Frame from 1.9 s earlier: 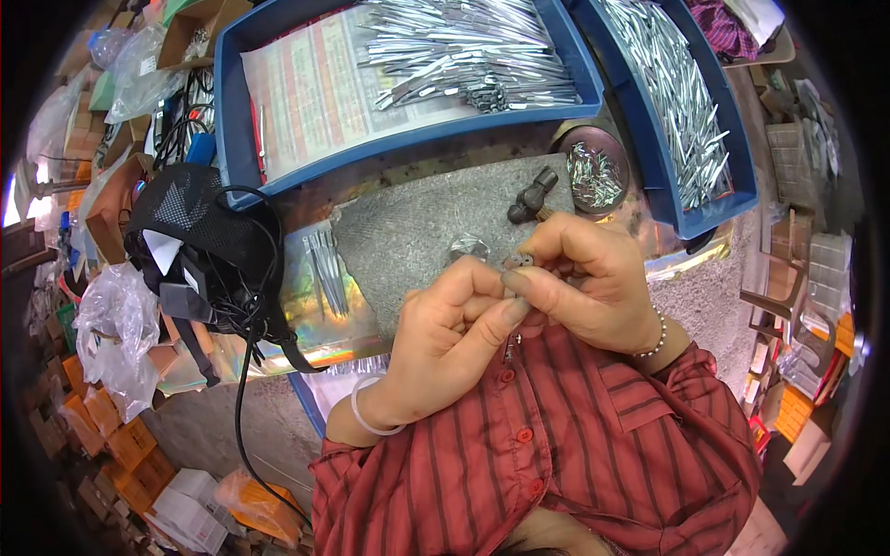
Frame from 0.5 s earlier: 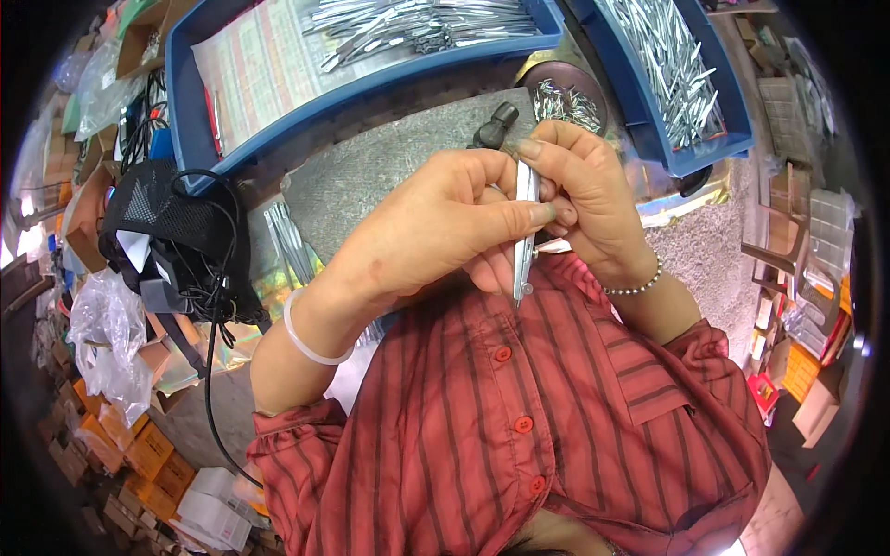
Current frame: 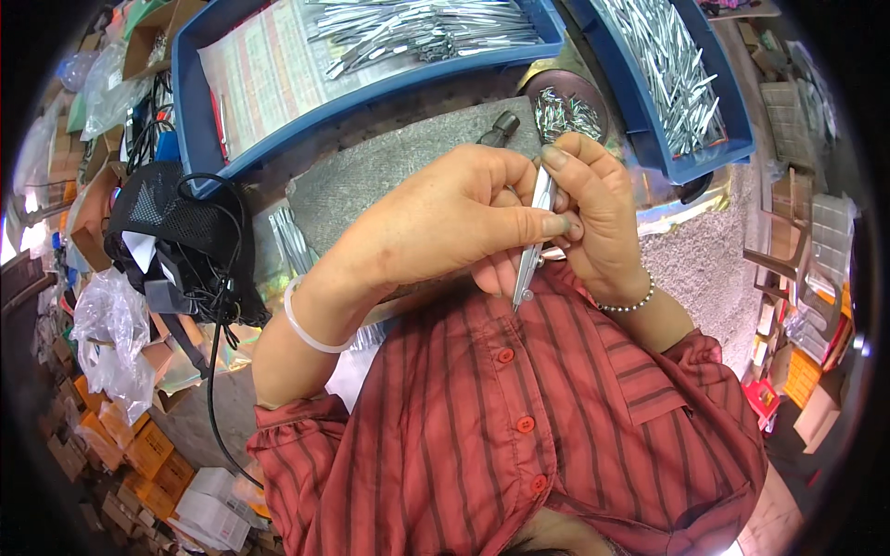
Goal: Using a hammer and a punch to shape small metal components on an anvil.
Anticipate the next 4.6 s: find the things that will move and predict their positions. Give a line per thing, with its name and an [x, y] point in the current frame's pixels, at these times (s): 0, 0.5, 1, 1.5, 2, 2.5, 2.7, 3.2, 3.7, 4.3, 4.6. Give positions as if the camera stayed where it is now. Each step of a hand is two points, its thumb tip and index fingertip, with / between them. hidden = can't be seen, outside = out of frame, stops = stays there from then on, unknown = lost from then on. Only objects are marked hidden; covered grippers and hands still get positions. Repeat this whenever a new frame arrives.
slim silver metal compass leg: [531, 236] [515, 233] [499, 235] [517, 220] [440, 231] [411, 231] [427, 220] [428, 246] [474, 198] [518, 200] [521, 202]
small metal tightening tool: [541, 239] [524, 236] [506, 248] [529, 218] [624, 149] hidden hidden hidden hidden [623, 158] [623, 158]
left hand: [567, 220]/[537, 232] [545, 214]/[527, 227] [531, 223]/[511, 235] [539, 222]/[529, 225] [436, 212]/[440, 200] [389, 231]/[379, 223] [381, 254]/[380, 242] [437, 261]/[434, 247] [479, 219]/[481, 204] [522, 209]/[522, 204] [522, 213]/[522, 208]
right hand: [554, 152]/[556, 164] [531, 150]/[534, 163] [521, 153]/[526, 174] [548, 144]/[546, 160] [629, 160]/[632, 142] [476, 248]/[460, 207] [439, 218]/[433, 209] [408, 212]/[420, 213] [457, 158]/[459, 158] [507, 158]/[507, 164] [510, 157]/[507, 165]

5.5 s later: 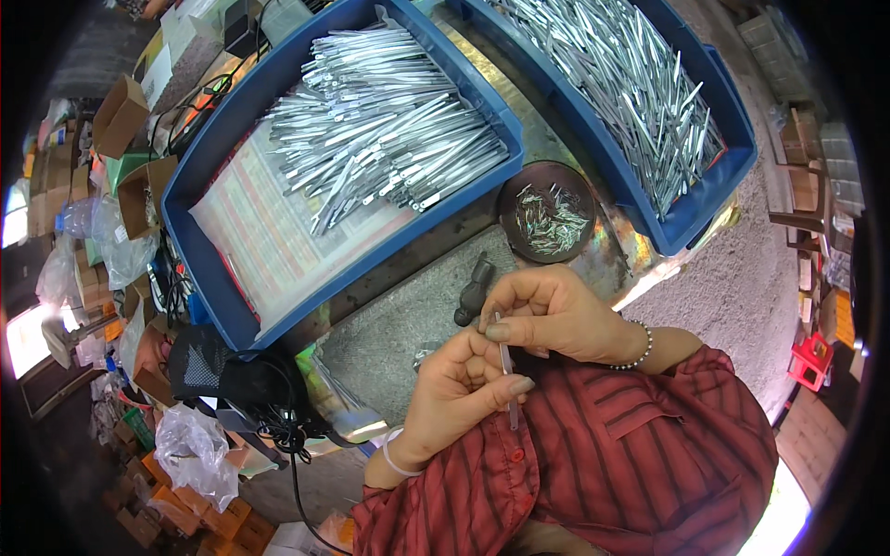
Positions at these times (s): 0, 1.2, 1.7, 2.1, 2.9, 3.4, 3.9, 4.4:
slim silver metal compass leg: [506, 366] [496, 369] [500, 368] [494, 367] [478, 387] [454, 376] hidden hidden
left hand: [520, 383]/[505, 361] [512, 384]/[490, 368] [506, 378]/[506, 364] [495, 376]/[504, 364] [484, 402]/[491, 383] [453, 396]/[461, 375] [325, 411]/[320, 400] [327, 370]/[312, 366]
right hand: [496, 332]/[490, 326] [484, 329]/[480, 331] [486, 338]/[484, 338] [477, 339]/[479, 339] [459, 365]/[458, 362] [452, 362]/[451, 356] outside outside

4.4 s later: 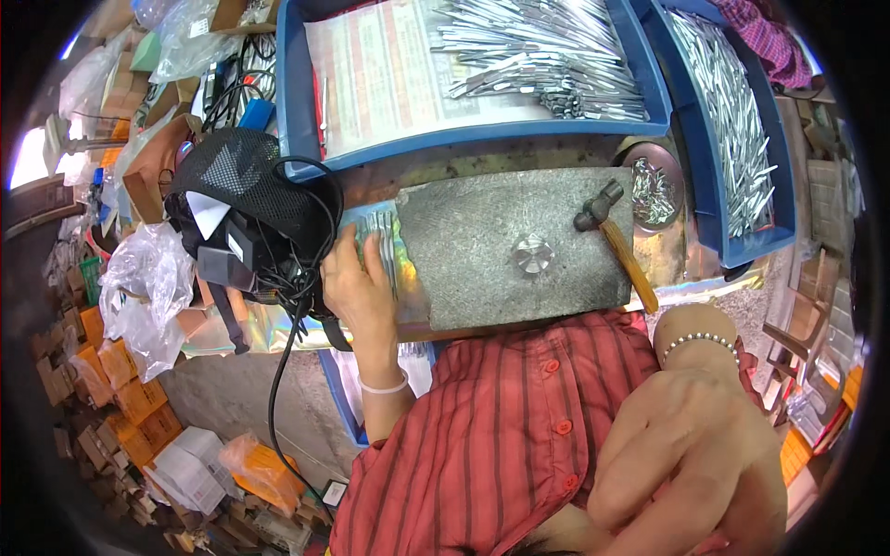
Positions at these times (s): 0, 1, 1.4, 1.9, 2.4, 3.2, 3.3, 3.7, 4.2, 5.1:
ball-peen hammer with wooden handle: [612, 232] [611, 229] [612, 228] [668, 199] [653, 180] [697, 190] [701, 191] [682, 209] [634, 223] [585, 277]
slim silver metal compass leg: hidden hidden [453, 78] [466, 163] [467, 254] [426, 250] [430, 249] [471, 245] [518, 249] [520, 258]
left hand: [369, 243]/[353, 232] [452, 87]/[438, 73] [449, 92]/[434, 83] [413, 166]/[406, 159] [471, 264]/[471, 254] [472, 249]/[473, 238] [473, 249]/[475, 238] [510, 256]/[511, 242] [540, 262]/[552, 253] [534, 265]/[548, 256]
right hand: outside [628, 261]/[630, 220] [630, 255]/[630, 218] [668, 215]/[674, 195] [656, 193]/[666, 187] [675, 196]/[678, 192] [678, 198]/[679, 188] [657, 230]/[653, 209] [606, 257]/[605, 245] [574, 289]/[587, 260]

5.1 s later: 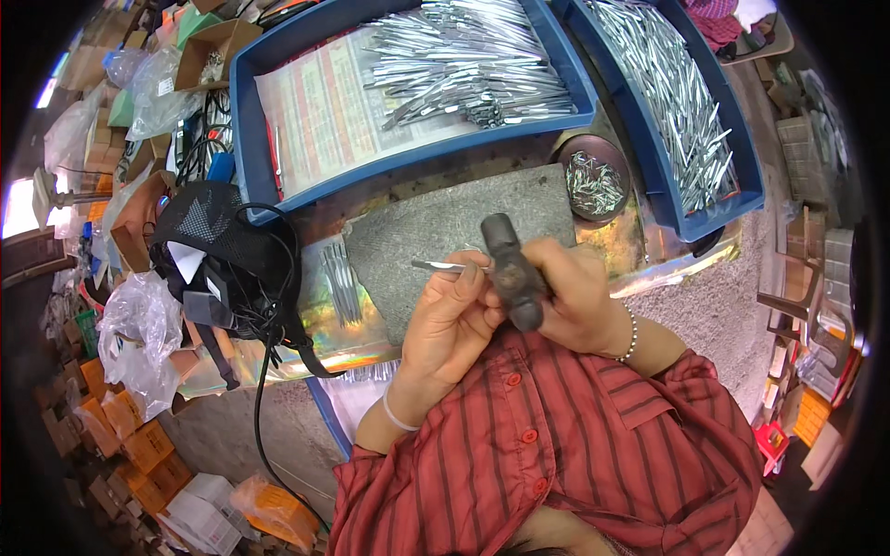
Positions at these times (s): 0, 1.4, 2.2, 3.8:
ball-peen hammer with wooden handle: [517, 275] [543, 239] [471, 316] [554, 299]
slim silver metal compass leg: [452, 267] [416, 281] hidden [490, 277]
left hand: [467, 271]/[482, 261] [450, 274]/[456, 271] [485, 297]/[486, 278] [489, 276]/[482, 279]
right hand: [509, 288]/[515, 258] [534, 277]/[525, 243] [489, 338]/[474, 314] [596, 348]/[568, 274]

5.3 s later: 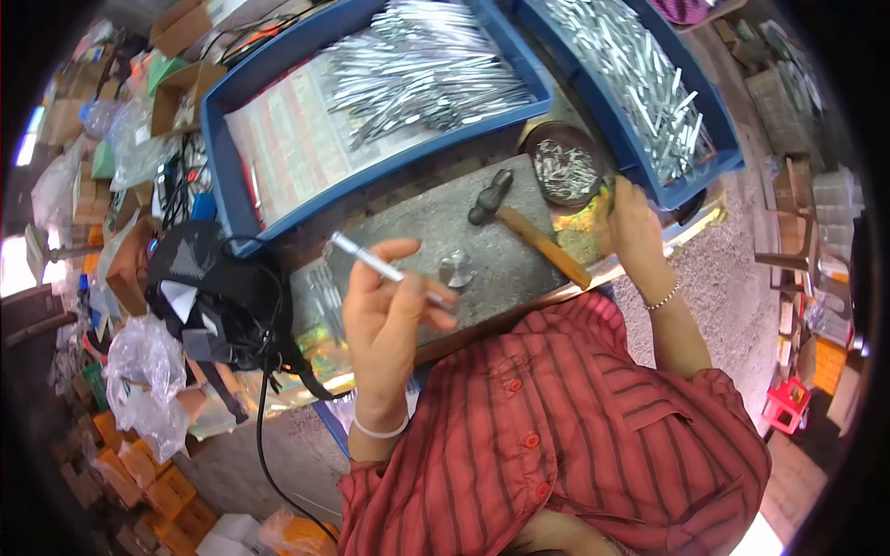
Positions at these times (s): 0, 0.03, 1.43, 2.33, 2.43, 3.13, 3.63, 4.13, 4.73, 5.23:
slim silver metal compass leg: [389, 271] [387, 273] [461, 296] [481, 291] [485, 294] [541, 296] [543, 293] [533, 290] [536, 268] [413, 280]
small metal tightening tool: [609, 192] [610, 195] [479, 279] [497, 288] [501, 292] [551, 297] [550, 294] [543, 291] [551, 272] [612, 179]
left hand: [413, 274]/[412, 247] [412, 278]/[413, 252] [461, 312]/[460, 296] [487, 268]/[487, 272] [495, 273]/[495, 277] [567, 276]/[550, 287] [573, 271]/[556, 288] [561, 273]/[542, 284] [548, 264]/[542, 276] [408, 275]/[404, 263]
right hand: [622, 212]/[623, 184] [620, 214]/[620, 185] [468, 292]/[463, 277] [469, 218]/[486, 229] [473, 217]/[488, 229] [554, 219]/[559, 234] [560, 222]/[563, 235] [552, 222]/[556, 234] [577, 207]/[571, 220] [614, 195]/[621, 170]

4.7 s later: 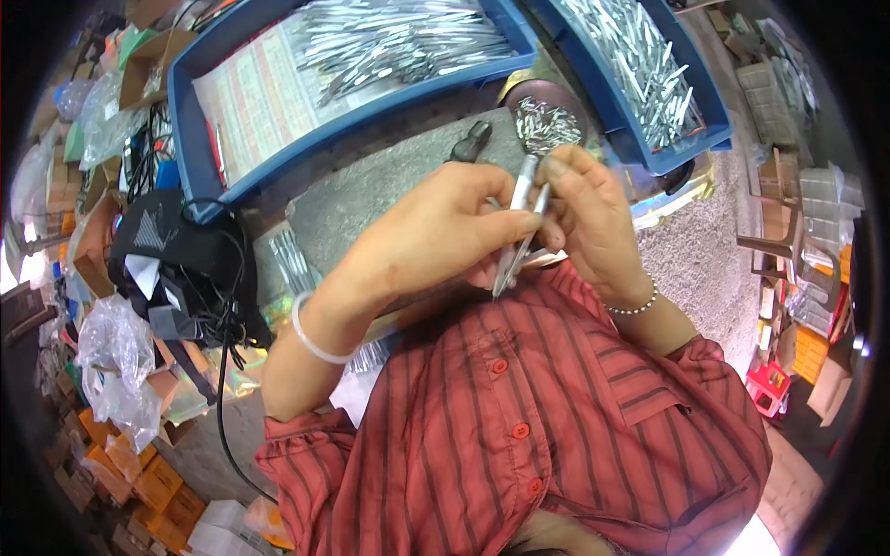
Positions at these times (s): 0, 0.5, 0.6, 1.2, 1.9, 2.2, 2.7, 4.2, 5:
slim silver metal compass leg: [515, 222] [375, 235] [381, 241] [423, 274] [436, 205] [452, 201] [478, 218] [492, 211] [486, 223]
small metal tightening tool: [531, 231] [595, 142] [595, 145] [599, 171] stops
left hand: [529, 217]/[522, 232] [370, 228]/[366, 216] [363, 240]/[352, 234] [422, 289]/[413, 277] unknown
right hand: [560, 159]/[553, 174] [597, 158]/[605, 133] [598, 153]/[604, 125] [412, 251]/[417, 248] [414, 167]/[421, 172] [423, 159]/[429, 160] [459, 184]/[457, 181] [485, 172]/[466, 169] [474, 183]/[456, 180]

